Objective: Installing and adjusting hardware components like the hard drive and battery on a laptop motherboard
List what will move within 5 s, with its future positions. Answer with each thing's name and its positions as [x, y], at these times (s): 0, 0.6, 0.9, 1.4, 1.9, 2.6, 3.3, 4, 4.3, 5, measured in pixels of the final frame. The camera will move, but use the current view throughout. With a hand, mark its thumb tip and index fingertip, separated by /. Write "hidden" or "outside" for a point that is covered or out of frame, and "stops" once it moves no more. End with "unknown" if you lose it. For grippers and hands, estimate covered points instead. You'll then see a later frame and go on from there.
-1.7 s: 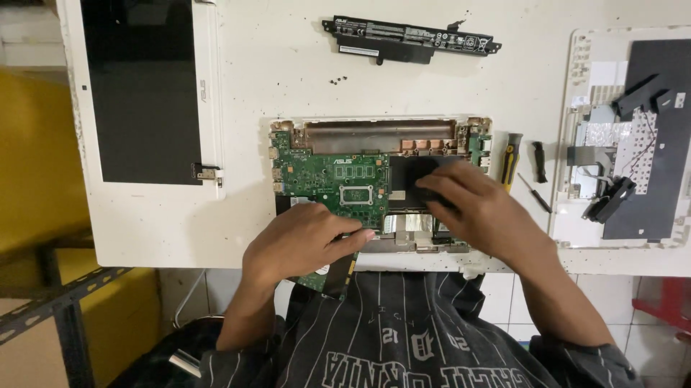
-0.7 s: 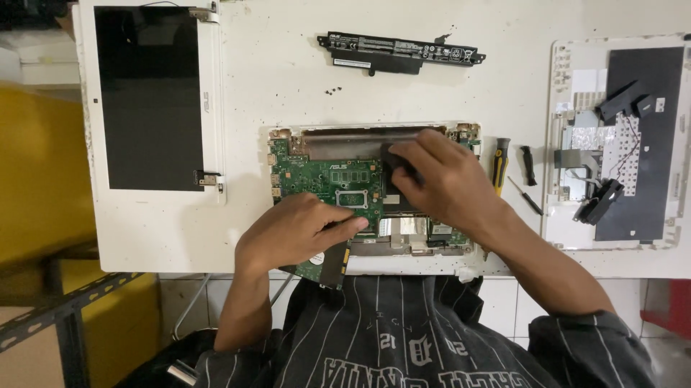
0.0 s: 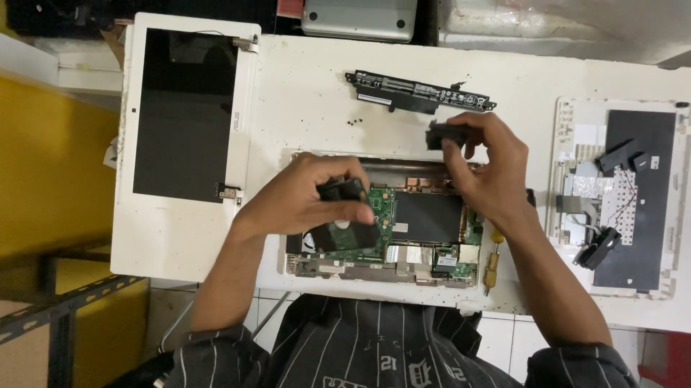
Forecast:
2.5-inch hard drive with green circuit board: [342, 223] [396, 175] [393, 177] [385, 161] [393, 174] [382, 168] [386, 173] [385, 173] [386, 174] [390, 177]
small black laptop cooling fan: [451, 136] [445, 172] [443, 175] [457, 175] [443, 176] [434, 181] [435, 181] [443, 174] [441, 167] [442, 173]
left hand: [369, 222]/[365, 203] [404, 165]/[397, 149] [401, 169]/[396, 151] [397, 156]/[386, 130] [406, 169]/[413, 164] [403, 168]/[398, 159] [407, 173]/[400, 173] [406, 175]/[401, 173] [407, 176]/[399, 174] [413, 177]/[405, 179]
right hand: [449, 142]/[451, 120] [431, 173]/[439, 165] [429, 178]/[435, 172] [436, 167]/[448, 162] [434, 177]/[414, 190] [412, 181]/[419, 167] [422, 177]/[412, 190] [430, 170]/[428, 166] [427, 166]/[431, 151] [425, 165]/[420, 176]

